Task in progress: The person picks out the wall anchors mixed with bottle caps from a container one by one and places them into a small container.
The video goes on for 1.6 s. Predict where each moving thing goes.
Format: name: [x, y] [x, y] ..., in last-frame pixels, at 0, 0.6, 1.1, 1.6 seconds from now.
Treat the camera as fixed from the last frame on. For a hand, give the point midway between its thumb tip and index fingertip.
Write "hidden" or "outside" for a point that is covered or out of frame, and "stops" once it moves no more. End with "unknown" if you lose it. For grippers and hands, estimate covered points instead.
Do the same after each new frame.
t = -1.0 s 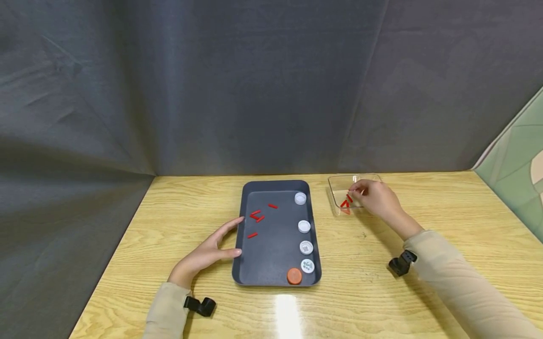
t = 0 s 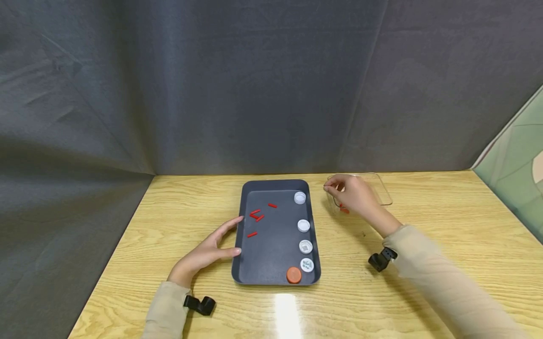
right hand: [331, 188] [306, 188] [282, 193] [273, 192]

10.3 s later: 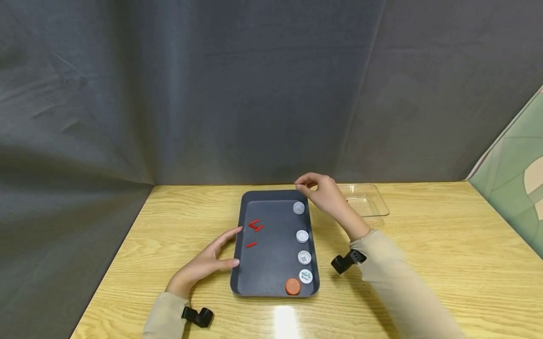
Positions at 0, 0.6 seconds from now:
right hand: [303, 185] [279, 191]

